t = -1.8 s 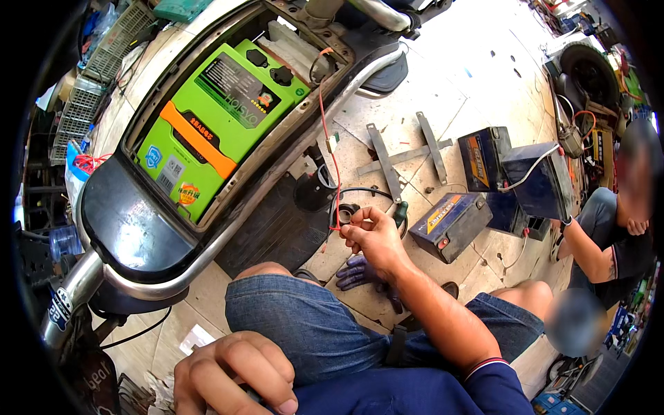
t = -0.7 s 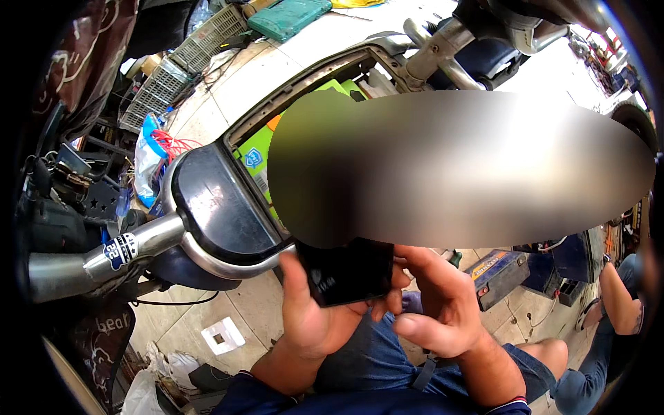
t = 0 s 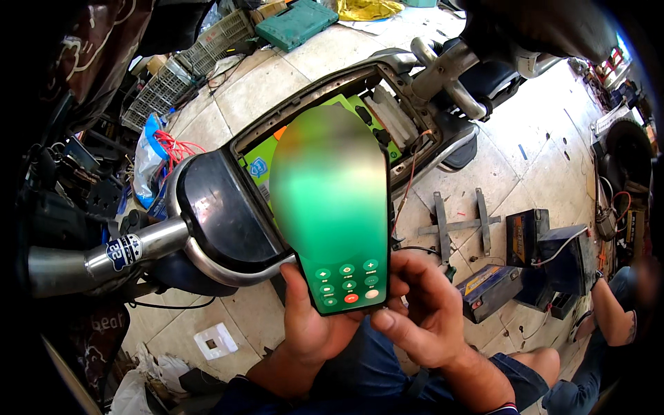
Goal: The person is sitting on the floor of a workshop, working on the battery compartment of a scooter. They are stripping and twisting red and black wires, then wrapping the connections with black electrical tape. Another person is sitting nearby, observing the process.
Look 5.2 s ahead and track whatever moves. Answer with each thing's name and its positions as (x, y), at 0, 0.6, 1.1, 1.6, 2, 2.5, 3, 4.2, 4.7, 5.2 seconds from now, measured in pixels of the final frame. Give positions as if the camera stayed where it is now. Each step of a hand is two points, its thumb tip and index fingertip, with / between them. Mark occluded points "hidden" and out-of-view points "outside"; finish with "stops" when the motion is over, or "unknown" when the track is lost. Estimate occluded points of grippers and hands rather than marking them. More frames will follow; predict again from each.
smartphone: (342, 213) (383, 228) outside outside hidden hidden hidden hidden hidden hidden
red wire with metal terminal: (400, 202) (400, 202) (400, 202) (400, 202) (400, 202) (400, 202) (442, 264) (488, 202) (533, 241) (550, 253)
left hand: (261, 266)/(365, 244) (262, 270)/(382, 222) unknown
right hand: (372, 320)/(382, 261) (436, 350)/(446, 299) unknown

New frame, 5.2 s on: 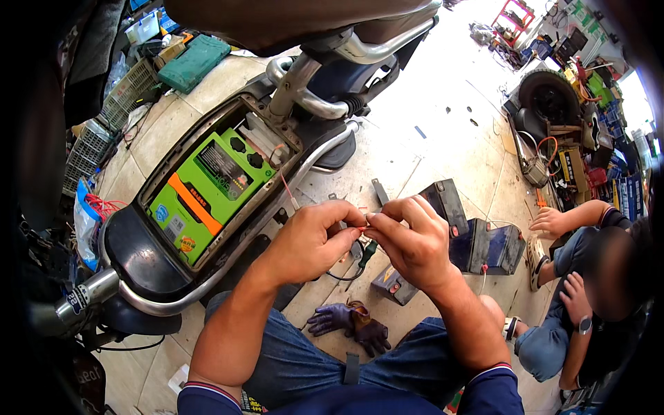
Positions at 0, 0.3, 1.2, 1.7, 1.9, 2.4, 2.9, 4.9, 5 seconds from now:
red wire with metal terminal: (363, 227) (352, 226) (372, 229) (369, 246) (371, 244) (364, 238) (355, 236) stops
left hand: (354, 234)/(360, 229) (354, 230)/(357, 225) (351, 231)/(355, 227) (335, 237)/(336, 235) (338, 238)/(339, 234) (347, 240)/(349, 234) (343, 226)/(349, 225) (346, 240)/(350, 232) (345, 240)/(349, 233)
right hand: (372, 230)/(375, 220) (366, 228)/(374, 226) (366, 235)/(373, 233) (363, 251)/(366, 228) (362, 249)/(366, 234) (382, 226)/(381, 208) (361, 228)/(354, 244) (371, 233)/(370, 218) (368, 234)/(368, 219)

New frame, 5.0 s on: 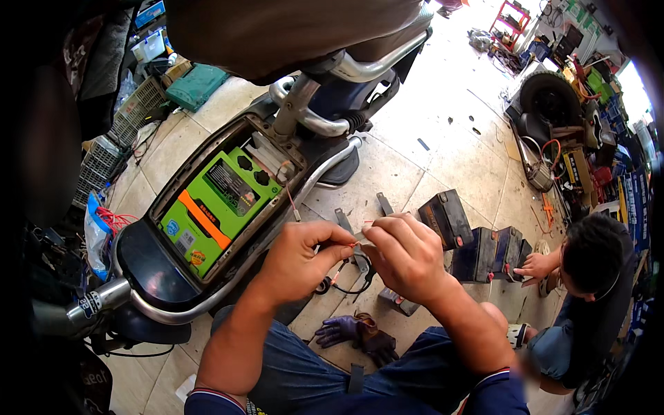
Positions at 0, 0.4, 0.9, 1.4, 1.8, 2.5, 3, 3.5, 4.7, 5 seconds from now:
red wire with metal terminal: (356, 244) (341, 246) (339, 239) (343, 248) (352, 247) (344, 240) (352, 243) (352, 246) (347, 233) (353, 233)
left hand: (349, 251)/(353, 245) (338, 251)/(341, 247) (330, 245)/(329, 241) (343, 252)/(346, 247) (349, 254)/(352, 249) (346, 246)/(350, 238) (349, 247)/(353, 241) (346, 250)/(350, 242) (346, 237)/(355, 218) (346, 236)/(352, 221)
right hand: (371, 246)/(370, 231) (350, 248)/(360, 248) (361, 262)/(368, 246) (355, 242)/(355, 239) (374, 252)/(372, 240) (356, 246)/(362, 242) (370, 244)/(368, 232) (359, 249)/(363, 250) (362, 241)/(361, 227) (364, 241)/(355, 227)

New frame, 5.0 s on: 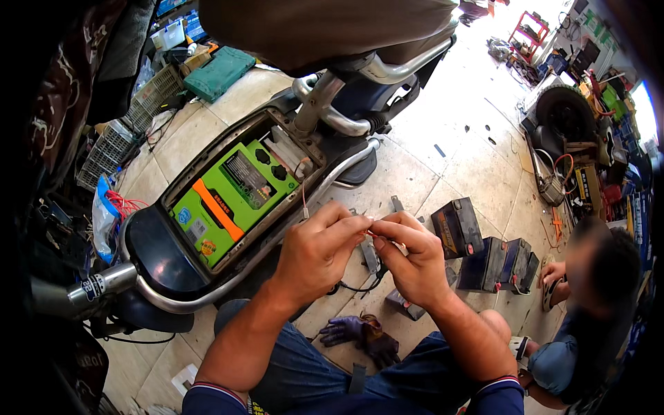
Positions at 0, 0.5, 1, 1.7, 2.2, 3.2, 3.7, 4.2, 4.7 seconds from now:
red wire with metal terminal: (368, 232) (363, 233) (356, 229) (346, 216) (351, 222) (344, 214) (351, 205) (342, 209) (334, 201)
left hand: (361, 235)/(368, 221) (363, 239)/(367, 221) (360, 235)/(355, 209) (360, 234)/(365, 237) (362, 251)/(365, 256) (355, 244)/(359, 243) (355, 237)/(359, 236) (354, 238)/(360, 235) (349, 238)/(351, 237)
right hand: (378, 241)/(371, 227) (384, 242)/(378, 225) (384, 243)/(388, 235) (389, 244)/(387, 229) (384, 251)/(379, 233) (374, 244)/(372, 233) (366, 237)/(364, 247) (380, 246)/(374, 230) (353, 233)/(361, 234)

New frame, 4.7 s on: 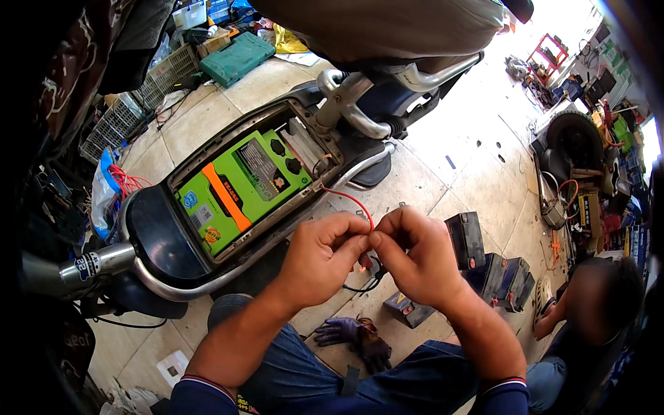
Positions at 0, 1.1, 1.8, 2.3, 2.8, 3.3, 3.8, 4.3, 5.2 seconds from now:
red wire with metal terminal: (359, 202) (361, 197) (356, 205) (350, 176) (369, 186) (353, 186) (353, 200) (366, 197) (365, 161)
left hand: (369, 241)/(371, 240) (364, 241)/(368, 240) (369, 235)/(360, 233) (355, 212)/(352, 217) (361, 216)/(360, 222) (351, 211)/(362, 220) (364, 233)/(370, 192) (366, 235)/(380, 198) (378, 207)/(374, 172)
right hand: (376, 237)/(383, 238) (378, 242)/(380, 235) (386, 243)/(378, 232) (347, 261)/(363, 263) (353, 248)/(351, 268) (345, 262)/(351, 259) (387, 227)/(380, 221) (373, 224)/(366, 228) (406, 191)/(388, 191)

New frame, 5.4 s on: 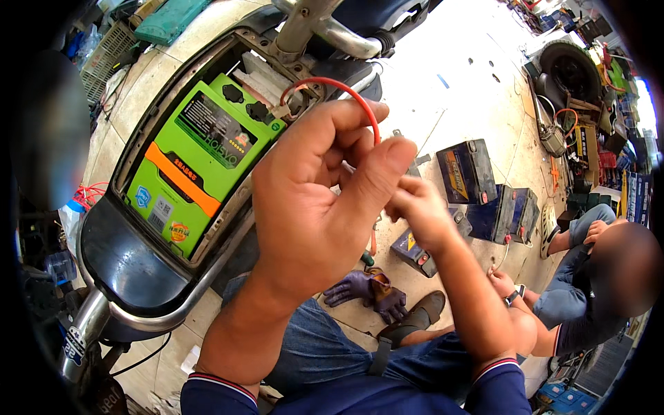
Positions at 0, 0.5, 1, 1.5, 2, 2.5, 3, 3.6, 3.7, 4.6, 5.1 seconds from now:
red wire with metal terminal: (353, 93) (313, 114) (313, 138) (351, 151) (390, 155) (365, 184) (366, 193) (363, 201) (366, 202) (352, 187) (342, 172)
roll of black electrical tape: hidden hidden (354, 241) (468, 173) (470, 190) (494, 219) (497, 205) (479, 223) (471, 226) (457, 223) (450, 231)
left hand: (399, 150)/(386, 114) (343, 158)/(350, 157) (370, 182)/(353, 146) (383, 184)/(385, 145) (413, 197)/(413, 193) (441, 231)/(448, 199) (433, 228)/(435, 178) (412, 211)/(405, 161) (413, 212)/(408, 162) (412, 207)/(431, 181) (410, 220)/(412, 188)
right hand: (380, 189)/(377, 196) (328, 240)/(327, 236) (356, 235)/(359, 228) (455, 167)/(443, 186) (459, 184)/(446, 181) (476, 201)/(501, 188) (477, 204)/(477, 165) (466, 209)/(463, 173) (459, 209)/(451, 177) (445, 203)/(434, 184) (437, 213)/(419, 206)

